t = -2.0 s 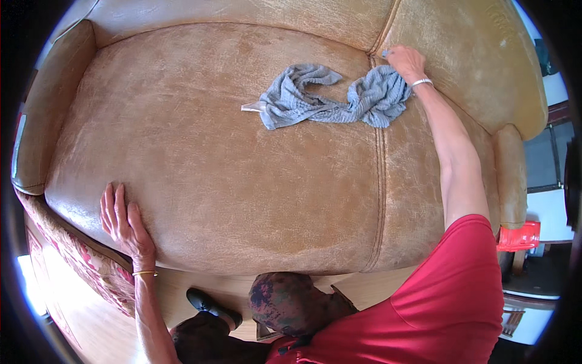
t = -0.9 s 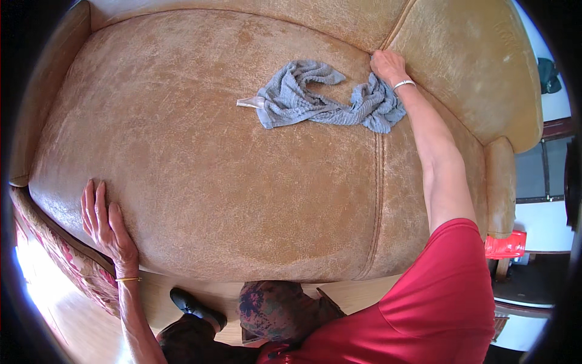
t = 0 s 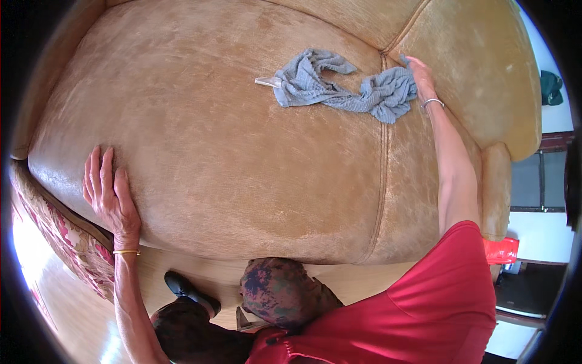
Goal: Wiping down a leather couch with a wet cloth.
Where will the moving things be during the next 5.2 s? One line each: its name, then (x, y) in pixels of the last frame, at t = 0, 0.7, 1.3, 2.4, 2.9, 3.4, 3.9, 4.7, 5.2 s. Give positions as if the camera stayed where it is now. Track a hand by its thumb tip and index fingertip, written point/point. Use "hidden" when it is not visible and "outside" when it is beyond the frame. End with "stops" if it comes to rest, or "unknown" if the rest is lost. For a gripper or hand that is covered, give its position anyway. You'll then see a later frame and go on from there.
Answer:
gray-blue ribbed cloth: (344, 96) (337, 98) (336, 100) (339, 100) (341, 100) (341, 98) (340, 99) (338, 113) (338, 114)
right hand: (408, 62)/(402, 58) (383, 91)/(380, 89) (384, 59)/(385, 61) (390, 64)/(392, 68) (386, 62)/(385, 61) (386, 58)/(387, 58) (387, 58)/(384, 58) (392, 142)/(384, 140) (392, 68)/(391, 66)

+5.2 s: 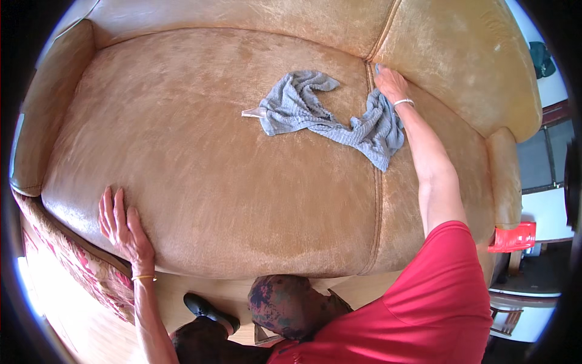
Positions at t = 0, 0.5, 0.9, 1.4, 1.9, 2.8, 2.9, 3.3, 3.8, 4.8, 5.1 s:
right hand: (380, 73)/(379, 71) (369, 70)/(366, 66) (374, 69)/(377, 72) (381, 67)/(381, 62) (373, 63)/(374, 67) (352, 55)/(353, 52) (353, 55)/(355, 55) (350, 55)/(354, 58) (364, 59)/(363, 63) (368, 62)/(371, 68) (365, 58)/(369, 64)

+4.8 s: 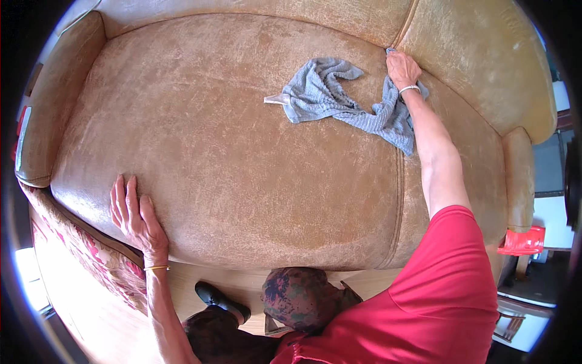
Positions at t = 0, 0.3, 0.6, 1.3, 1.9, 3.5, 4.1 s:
right hand: (389, 53)/(392, 59) (386, 49)/(390, 55) (410, 53)/(407, 56) (408, 48)/(407, 52) (384, 47)/(386, 53) (388, 48)/(390, 52) (413, 49)/(406, 52)

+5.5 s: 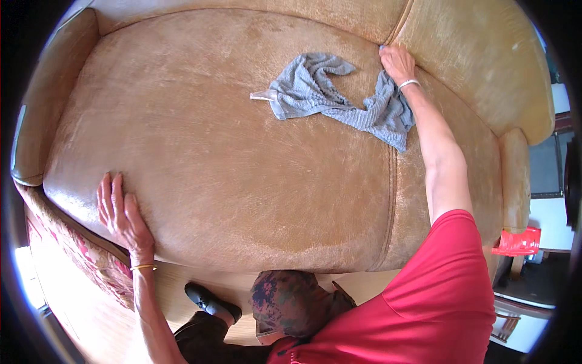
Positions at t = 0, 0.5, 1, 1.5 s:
gray-blue ribbed cloth: (345, 110) (350, 113) (356, 154) (351, 211)
left hand: (127, 197)/(117, 176) (133, 179)/(122, 161) (131, 193)/(118, 172) (158, 264)/(146, 241)
right hand: (383, 52)/(384, 54) (395, 127)/(394, 131) (389, 188)/(397, 193) (365, 266)/(372, 267)

